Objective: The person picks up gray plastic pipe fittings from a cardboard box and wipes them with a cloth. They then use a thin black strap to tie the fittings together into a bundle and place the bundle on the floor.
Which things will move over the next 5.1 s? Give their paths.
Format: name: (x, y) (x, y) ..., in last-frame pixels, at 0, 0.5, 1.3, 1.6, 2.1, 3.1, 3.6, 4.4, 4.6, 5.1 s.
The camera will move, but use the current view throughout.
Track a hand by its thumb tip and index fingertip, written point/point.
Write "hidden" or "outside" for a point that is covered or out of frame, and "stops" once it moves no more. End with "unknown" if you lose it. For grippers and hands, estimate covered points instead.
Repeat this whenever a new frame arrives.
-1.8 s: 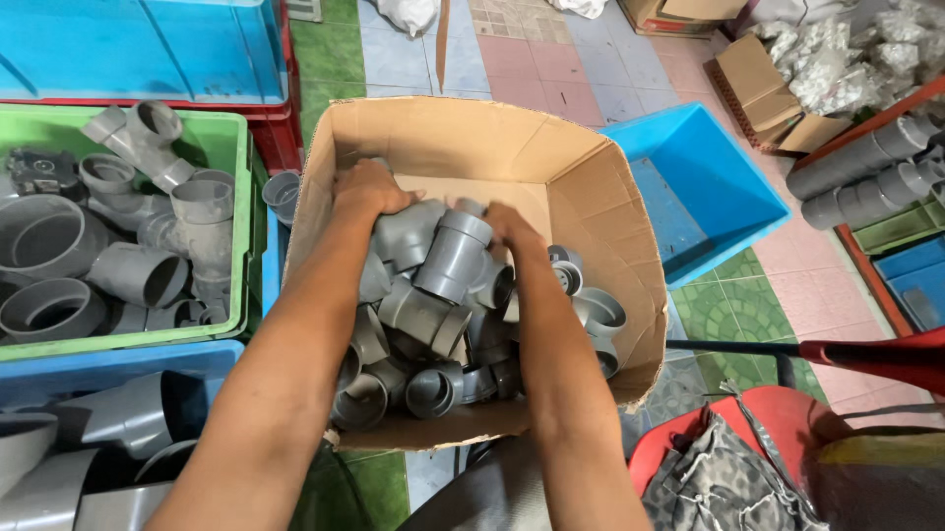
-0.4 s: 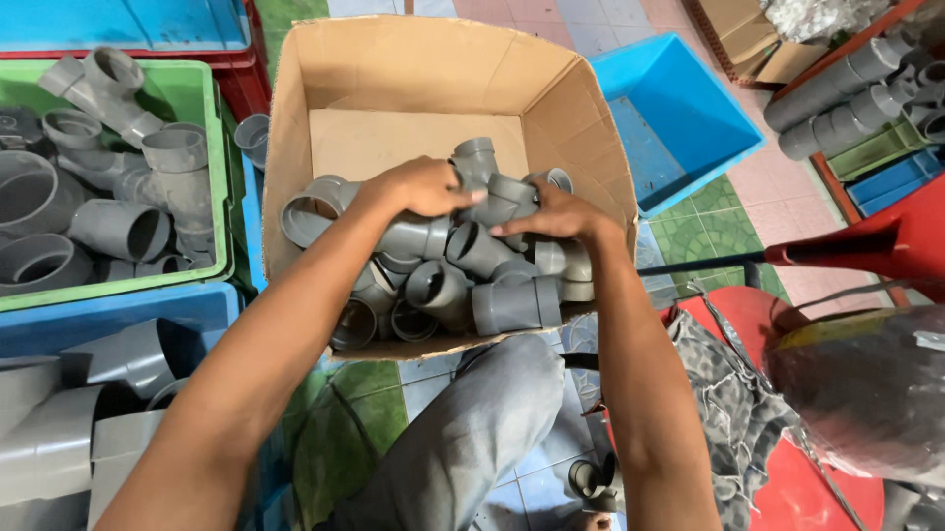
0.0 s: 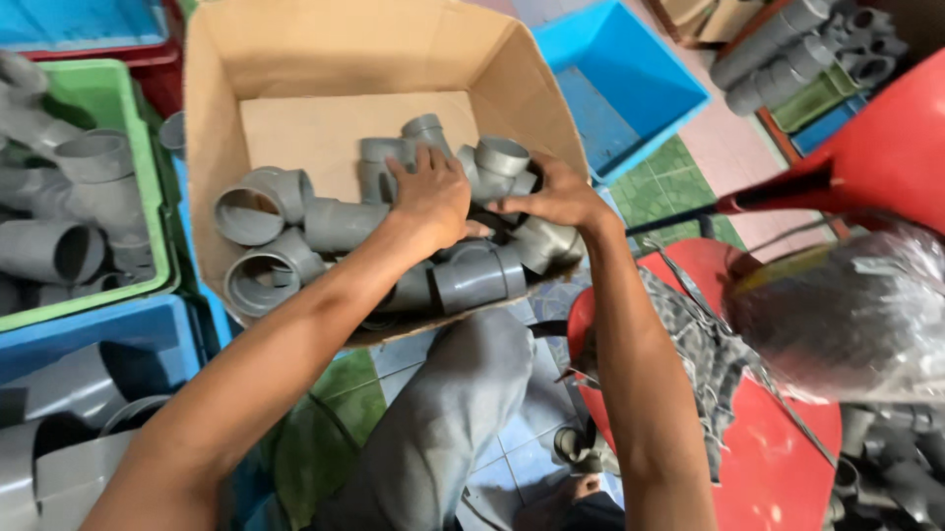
gray plastic tee fitting: (495, 170) (564, 198) (711, 314) (715, 306) (732, 299) (730, 301) (708, 328) (751, 318) (749, 316) (761, 331)
thin black strap: (738, 354) (738, 354) (846, 431) (807, 411) (815, 342) (799, 353) (785, 360) (767, 354) (757, 354) (777, 368)
left hand: (489, 242)/(450, 172) (540, 251)/(542, 170) (655, 346)/(716, 303) (671, 328)/(714, 294) (713, 321)/(717, 281) (699, 333)/(718, 282) (703, 352)/(678, 292) (701, 337)/(720, 293) (708, 340)/(723, 292) (726, 363)/(777, 301)
right hand: (484, 214)/(500, 172) (569, 230)/(568, 208) (739, 299)/(727, 297) (720, 320)/(710, 314) (805, 352)/(805, 347) (798, 351)/(810, 372) (794, 392)/(793, 400) (734, 366)/(729, 361) (732, 370)/(741, 363) (730, 369)/(733, 371)

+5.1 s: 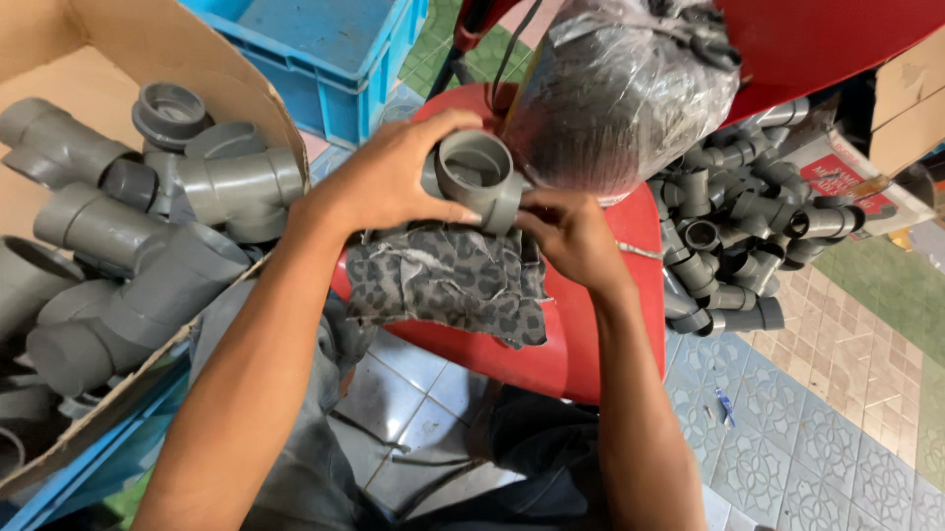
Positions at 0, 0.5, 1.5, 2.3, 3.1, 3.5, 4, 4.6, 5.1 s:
gray plastic tee fitting: (475, 180) (472, 178) (480, 187) (477, 178) (591, 242) (621, 228) (625, 227) (651, 233) (702, 240)
thin black strap: (529, 207) (530, 220) (538, 220) (541, 207) (510, 176) (500, 195) (487, 203) (499, 217) (539, 213)
left hand: (471, 233)/(489, 135) (468, 230)/(473, 139) (417, 234)/(424, 176) (413, 171)/(394, 207) (447, 130)/(404, 155) (401, 99)/(395, 128) (401, 98)/(371, 137) (426, 124)/(391, 151) (451, 129)/(438, 162)
right hand: (509, 227)/(511, 227) (535, 238)/(534, 229) (531, 234)/(537, 223) (476, 245)/(528, 138) (564, 295)/(599, 211) (595, 252)/(635, 202) (582, 266)/(607, 219) (633, 278)/(649, 213) (658, 269)/(724, 252)

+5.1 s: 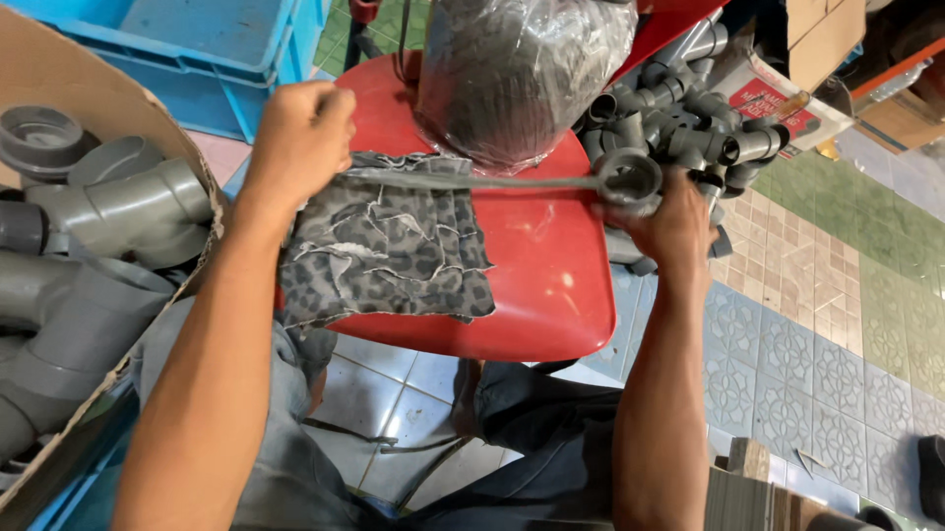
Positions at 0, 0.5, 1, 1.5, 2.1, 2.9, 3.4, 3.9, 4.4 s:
gray plastic tee fitting: (136, 214) (136, 214) (136, 214) (136, 214) (136, 214) (136, 212) (176, 143) (437, 151) (442, 187)
gray leopard-print cloth: (384, 240) (384, 240) (384, 240) (384, 240) (384, 240) (384, 240) (384, 240) (365, 264) (438, 275)
thin black strap: (465, 181) (466, 176) (441, 169) (402, 158) (400, 158) (510, 188) stops
left hand: (351, 106)/(342, 144) (341, 93)/(322, 138) (334, 80)/(330, 125) (298, 108)/(266, 102) (312, 121)/(274, 94) (168, 268)/(123, 202) (175, 206)/(120, 107) (437, 180)/(410, 133) (443, 181)/(423, 164)
right hand: (594, 218)/(655, 191) (604, 225)/(672, 183) (555, 189)/(555, 197) (506, 198)/(521, 202) (485, 195)/(513, 184) (187, 241)/(131, 190) (220, 196)/(236, 89) (394, 297)/(379, 258) (496, 320)/(491, 314)

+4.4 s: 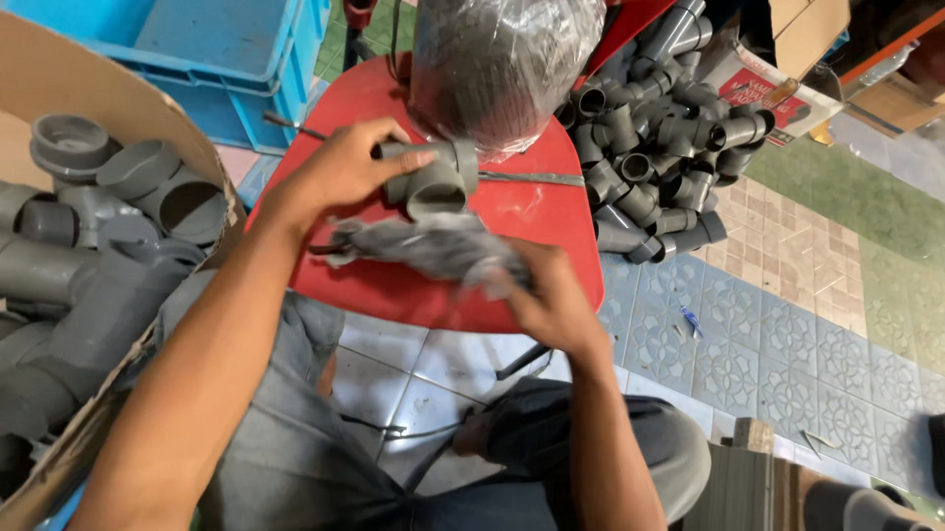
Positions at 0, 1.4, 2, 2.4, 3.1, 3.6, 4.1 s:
gray plastic tee fitting: (434, 176) hidden (457, 225) (474, 227) (507, 232) (518, 215) (474, 231)
gray leopard-print cloth: (431, 248) (549, 195) (534, 195) (556, 202) (566, 205) (620, 190) (566, 202)
left hand: (433, 167)/(415, 155) (457, 264)/(451, 220) (468, 267)/(452, 221) (461, 265)/(455, 223) (509, 256)/(477, 237) (505, 273)/(499, 197) (502, 267)/(491, 210)
right hand: (485, 286)/(481, 282) (464, 238)/(477, 218) (493, 219)/(503, 199) (473, 239)/(482, 235) (578, 224)/(582, 211) (620, 231)/(637, 202) (507, 227)/(515, 212)

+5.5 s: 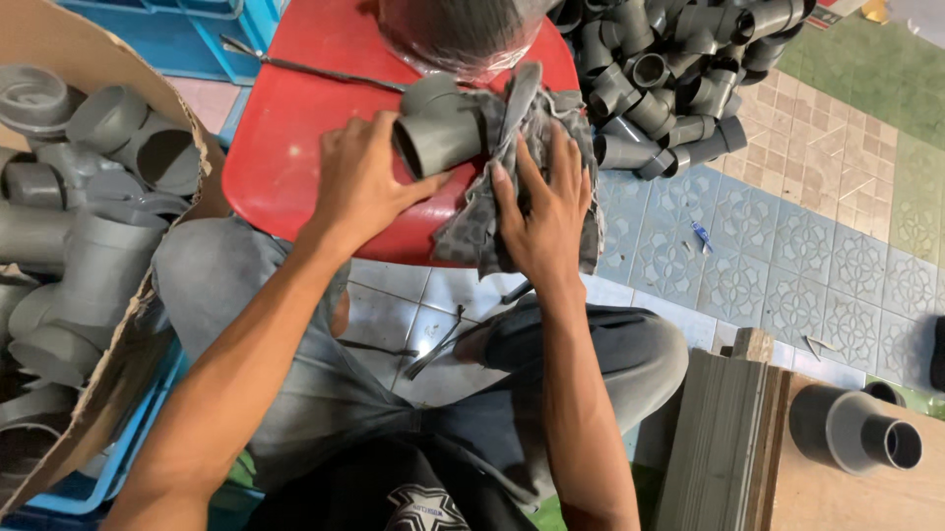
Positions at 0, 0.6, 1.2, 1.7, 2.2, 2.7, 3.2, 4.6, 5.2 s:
gray plastic tee fitting: (442, 128) (457, 125) (455, 125) (453, 121) (453, 118) (453, 113) (452, 108) (444, 98) (449, 101)
gray leopard-print cloth: (524, 184) (463, 225) (463, 214) stops
thin black strap: (340, 77) (340, 77) (389, 56) (539, 59) (582, 66) (557, 40) (538, 58) (545, 46) (534, 103)
left hand: (452, 184)/(399, 131) (448, 188)/(414, 120) (448, 183)/(413, 123) (453, 177)/(411, 115) (454, 174)/(412, 118) (447, 168)/(409, 104) (443, 160)/(411, 96) (438, 150)/(404, 85) (436, 155)/(407, 86)
right hand: (499, 184)/(516, 145) (484, 197)/(506, 165) (534, 124)/(546, 131) (591, 103)/(588, 111) (636, 79)/(621, 79) (598, 105)/(586, 118) (566, 111)/(561, 109) (615, 84)/(607, 99) (575, 136)/(567, 136)

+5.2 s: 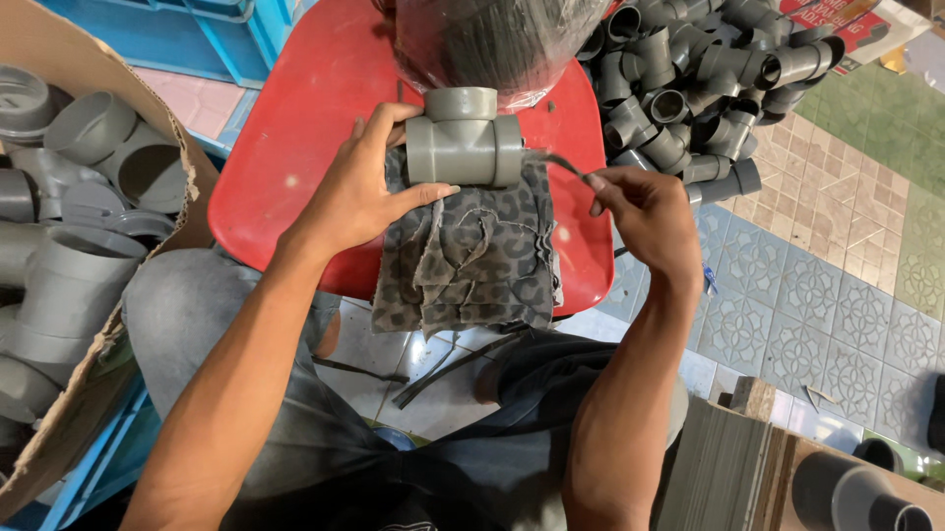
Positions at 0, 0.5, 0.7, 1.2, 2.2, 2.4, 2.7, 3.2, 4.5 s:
gray plastic tee fitting: (464, 143) (469, 149) (471, 146) (468, 132) (632, 173) (635, 176) (608, 165) (611, 169) hidden
thin black strap: (558, 161) (543, 169) (537, 175) (529, 168) (495, 169) (488, 159) (480, 146) (485, 181) (490, 141)
left hand: (445, 203)/(419, 126) (454, 215)/(429, 118) (452, 224)/(421, 111) (411, 180)/(410, 168) (404, 167)/(397, 170) (392, 154)/(388, 157) (370, 113)/(370, 123) (440, 132)/(439, 135) (425, 129)/(422, 114)
right hand: (595, 187)/(586, 186) (563, 178)/(551, 171) (536, 187)/(539, 175) (526, 185)/(530, 190) (614, 232)/(671, 177) (615, 234)/(672, 179) (573, 218)/(646, 144) (572, 229)/(649, 142) (578, 155)/(570, 159)

